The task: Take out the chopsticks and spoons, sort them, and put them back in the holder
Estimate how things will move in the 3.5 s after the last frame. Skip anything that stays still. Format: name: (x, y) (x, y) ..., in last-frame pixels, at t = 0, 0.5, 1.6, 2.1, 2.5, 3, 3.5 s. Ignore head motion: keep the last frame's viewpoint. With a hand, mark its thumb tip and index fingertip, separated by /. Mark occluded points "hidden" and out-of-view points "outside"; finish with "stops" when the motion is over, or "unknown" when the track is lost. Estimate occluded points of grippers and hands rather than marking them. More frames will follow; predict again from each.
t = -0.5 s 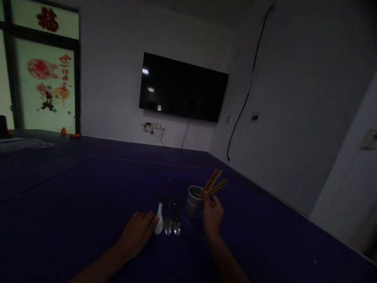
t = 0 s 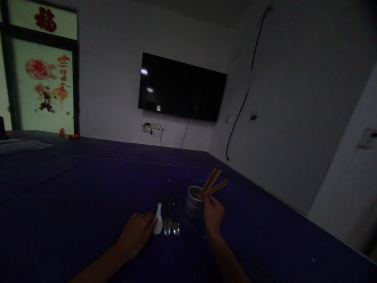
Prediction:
white ceramic spoon: (158, 220) (158, 220) (156, 221) (155, 219) (162, 205) (174, 211) (206, 193)
left hand: (157, 218)/(154, 229) (157, 222)/(154, 227) (155, 233)/(161, 216) (154, 231)/(162, 216) (158, 226)/(168, 219) (162, 235)/(172, 229) (156, 230)/(168, 228)
right hand: (205, 192)/(201, 199) (203, 191)/(201, 198) (213, 192)/(216, 193) (185, 208)/(184, 203) (168, 213)/(167, 208) (172, 212)/(169, 215) (207, 192)/(203, 198)

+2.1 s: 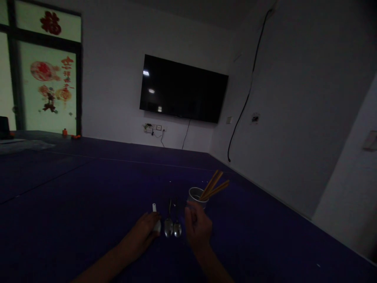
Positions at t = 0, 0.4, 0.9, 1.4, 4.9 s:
white ceramic spoon: (156, 220) (163, 206) (175, 212) (208, 195) (203, 197)
left hand: (155, 233)/(163, 218) (159, 228)/(169, 221) (163, 237)/(173, 231) (157, 231)/(169, 230) unknown
right hand: (187, 209)/(185, 204) (169, 215)/(168, 209) (173, 214)/(170, 217) (208, 194)/(204, 199) (175, 225)/(178, 230)

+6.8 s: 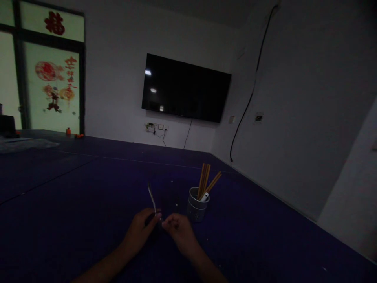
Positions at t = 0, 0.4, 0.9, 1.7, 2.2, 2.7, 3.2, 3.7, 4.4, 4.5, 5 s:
metal spoon: (153, 202) (166, 220) (217, 202) (212, 197) stops
metal spoon: (178, 227) (178, 227) (178, 227) (178, 227) (179, 220) (171, 205) (159, 227) (178, 217) (202, 203) (202, 202) hidden
left hand: (161, 214)/(161, 219) (161, 222)/(161, 225) (157, 219)/(161, 204) (159, 221)/(163, 211) (159, 222)/(164, 219) (161, 221)/(163, 219) (158, 223)/(164, 221) (161, 226)/(166, 217) (160, 224)/(164, 223) stops
right hand: (162, 222)/(163, 228) (165, 219)/(163, 210) (211, 202)/(203, 200) (207, 196)/(216, 191) (174, 223)/(180, 228) (173, 222)/(173, 226) (161, 232)/(159, 226) (164, 231)/(157, 227) (199, 197)/(195, 199) (198, 197)/(195, 200) (202, 197)/(224, 191)

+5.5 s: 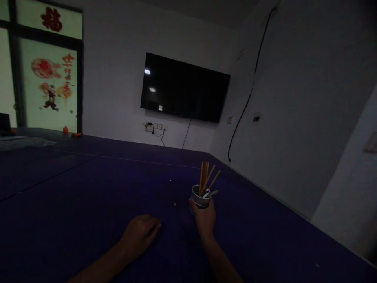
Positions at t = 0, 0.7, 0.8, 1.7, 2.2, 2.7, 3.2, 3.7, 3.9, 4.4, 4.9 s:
bunch of wooden chopsticks: (206, 179) (226, 183) stops
white ceramic spoon: (206, 193) (226, 196) stops
grey utensil holder: (200, 200) (220, 202) (219, 201) (217, 204) stops
left hand: (159, 224)/(162, 226) (155, 226)/(152, 235) (153, 226)/(152, 234) (160, 237)/(168, 221) (160, 235)/(170, 220) (163, 238)/(172, 221) (164, 237)/(159, 243) (164, 240)/(159, 244) (164, 240)/(159, 244) (164, 239)/(156, 242) (163, 233)/(158, 241)
right hand: (192, 199)/(204, 194) (208, 199)/(232, 200) (207, 198)/(234, 201) (162, 231)/(154, 236) (163, 233)/(155, 241) (164, 236)/(157, 245) (166, 234)/(160, 245) (166, 235)/(161, 246) (166, 234)/(160, 245) (166, 233)/(160, 242) (168, 230)/(161, 239)

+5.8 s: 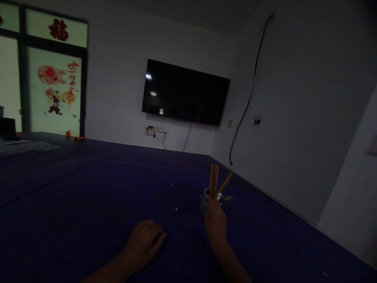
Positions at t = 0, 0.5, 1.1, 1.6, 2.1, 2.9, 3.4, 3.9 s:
bunch of wooden chopsticks: (215, 182) (160, 189) (108, 174) (105, 174) (104, 173) (106, 173) (112, 171) (112, 171)
white ceramic spoon: (219, 197) (168, 206) (126, 181) (124, 181) stops
metal spoon: (227, 198) (178, 203) (132, 175) stops
metal spoon: hidden (182, 206) (135, 174) stops
grey utensil holder: (209, 204) (160, 218) (121, 191) (118, 191) (118, 190) (118, 195) stops
right hand: (212, 207)/(204, 196) (168, 227)/(159, 216) (170, 239)/(157, 243) (168, 239)/(158, 245) (167, 242)/(157, 246) (161, 244)/(153, 248) (159, 249)/(151, 251) (165, 244)/(155, 248)

